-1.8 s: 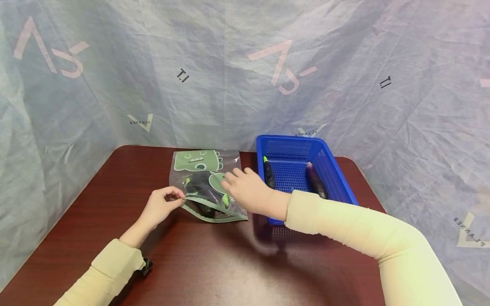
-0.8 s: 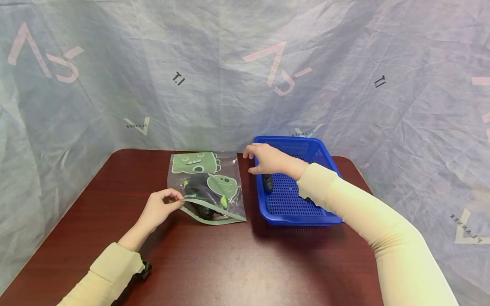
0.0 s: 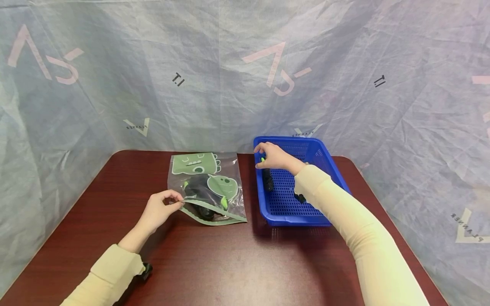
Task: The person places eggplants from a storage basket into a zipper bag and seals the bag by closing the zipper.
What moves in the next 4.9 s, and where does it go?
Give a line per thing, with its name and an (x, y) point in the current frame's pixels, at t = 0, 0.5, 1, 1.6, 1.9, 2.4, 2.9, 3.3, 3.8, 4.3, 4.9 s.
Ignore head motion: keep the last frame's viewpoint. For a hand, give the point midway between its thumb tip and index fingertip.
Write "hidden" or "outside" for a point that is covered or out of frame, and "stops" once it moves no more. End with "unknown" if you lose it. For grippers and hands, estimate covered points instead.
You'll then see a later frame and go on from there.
dark eggplant with bright green stem: (267, 176) (267, 176) (267, 176) (267, 176) (268, 176) (268, 175) (268, 174) (269, 171) (271, 168) (270, 164) (268, 161)
right hand: (256, 160) (260, 157) (265, 163) (267, 174) (267, 176) (268, 177) (267, 177) (269, 174) (271, 166) (269, 162) (266, 160)

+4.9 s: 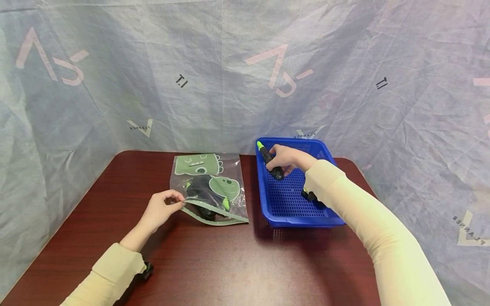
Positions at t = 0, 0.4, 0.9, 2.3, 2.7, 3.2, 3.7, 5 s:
dark eggplant with bright green stem: (270, 162) (263, 160) (258, 161) (239, 188) (232, 191) (221, 202) (219, 207) (219, 219)
right hand: (269, 160) (261, 159) (257, 161) (239, 190) (235, 196) (232, 204) (230, 207) (219, 221)

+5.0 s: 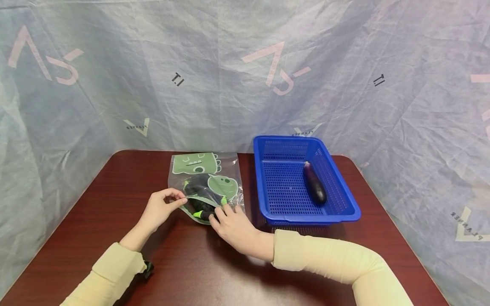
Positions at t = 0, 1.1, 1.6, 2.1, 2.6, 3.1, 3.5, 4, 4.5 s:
dark eggplant with bright green stem: (217, 218) (222, 216) (219, 213) (216, 214) (215, 214) (214, 215) (213, 214) (208, 210) (205, 206)
right hand: (216, 220) (216, 218) (214, 215) (214, 214) (215, 228) (225, 238) (225, 235) (217, 231) (211, 225)

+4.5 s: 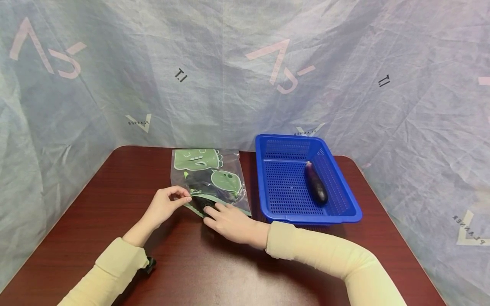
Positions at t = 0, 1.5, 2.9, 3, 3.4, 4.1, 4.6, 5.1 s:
right hand: (211, 223) (201, 210) (216, 216) (219, 213) (234, 202) (261, 181) (274, 169) (287, 161)

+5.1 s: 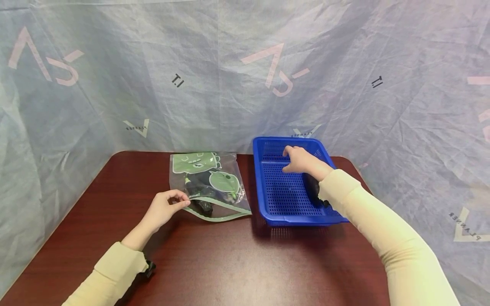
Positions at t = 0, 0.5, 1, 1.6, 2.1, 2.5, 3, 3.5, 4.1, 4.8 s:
purple eggplant with pale stem: (313, 185) (313, 185) (313, 185) (313, 185) (310, 184) (308, 184) (307, 183) (305, 180) (303, 172) (293, 166)
right hand: (284, 163) (295, 162) (305, 162) (308, 171) (306, 178) (306, 174) (304, 175) (300, 170) (298, 164) (288, 159)

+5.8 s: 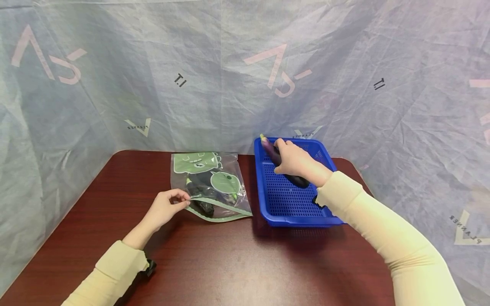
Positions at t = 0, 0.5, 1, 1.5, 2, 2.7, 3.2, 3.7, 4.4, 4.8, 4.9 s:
purple eggplant with pale stem: (284, 163) (278, 163) (269, 169) (257, 177) (250, 188) (236, 202) (232, 212) (232, 220) (227, 219) stops
right hand: (274, 158) (271, 159) (264, 165) (255, 173) (246, 183) (228, 205) (222, 217) (221, 223) (216, 220) stops

